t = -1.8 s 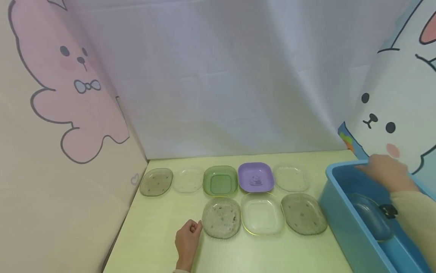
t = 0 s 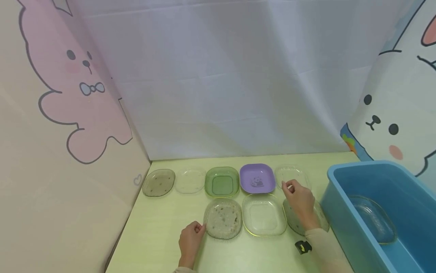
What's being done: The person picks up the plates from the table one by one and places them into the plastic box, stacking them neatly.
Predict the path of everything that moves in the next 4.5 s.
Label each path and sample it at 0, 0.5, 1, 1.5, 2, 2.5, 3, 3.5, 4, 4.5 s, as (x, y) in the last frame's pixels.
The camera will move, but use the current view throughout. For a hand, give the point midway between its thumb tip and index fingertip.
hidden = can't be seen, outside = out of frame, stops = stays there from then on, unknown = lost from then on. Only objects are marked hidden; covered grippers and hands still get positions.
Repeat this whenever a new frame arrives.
left hand: (203, 229) (200, 227) (194, 216) (195, 216) (201, 218) (203, 221) stops
right hand: (284, 186) (288, 198) (291, 202) (294, 205) (295, 208) (295, 210) (295, 211) stops

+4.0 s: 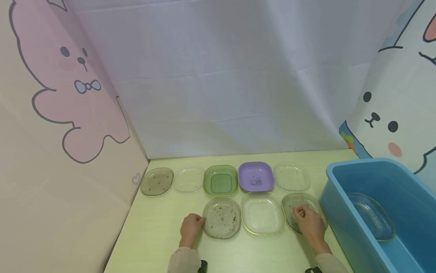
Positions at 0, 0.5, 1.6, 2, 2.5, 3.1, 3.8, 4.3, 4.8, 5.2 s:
speckled smoky transparent plate: (221, 218) (220, 218) (220, 201) (219, 196) (219, 191) (230, 190) (243, 193) (245, 197) (245, 199) (247, 200)
left hand: (203, 221) (201, 222) (201, 208) (200, 203) (199, 198) (209, 196) (221, 198) (224, 202) (224, 205) (226, 205)
right hand: (295, 211) (296, 211) (295, 212) (294, 212) (294, 212) (293, 212) (283, 199) (270, 204) (267, 208) (268, 209)

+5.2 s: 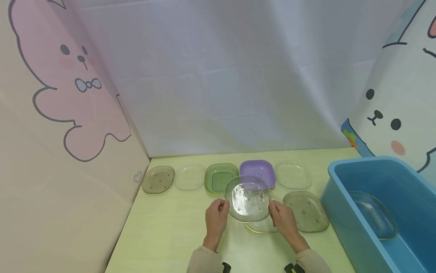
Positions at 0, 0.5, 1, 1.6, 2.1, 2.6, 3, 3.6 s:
speckled smoky transparent plate: (248, 199) (251, 196) (253, 188) (260, 171) (269, 154) (283, 137) (291, 129) (325, 107)
left hand: (227, 204) (227, 204) (221, 207) (215, 209) stops
right hand: (269, 208) (272, 206) (276, 197) (285, 179) (294, 164) (311, 149) (321, 141) (355, 122)

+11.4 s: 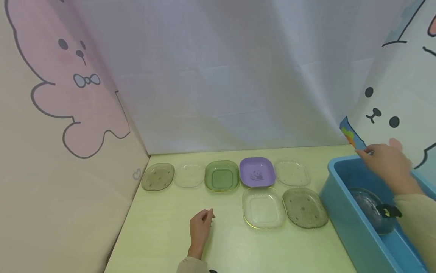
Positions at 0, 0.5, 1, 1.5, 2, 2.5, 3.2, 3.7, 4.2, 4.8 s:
left hand: (213, 214) (216, 214) (219, 215) (223, 216) (234, 215) (236, 208) (239, 208) (244, 214) (243, 216) (240, 216)
right hand: (362, 155) (344, 124) (316, 131) (297, 171) (302, 190) (302, 199) (304, 202) (299, 206) (299, 209) (300, 210)

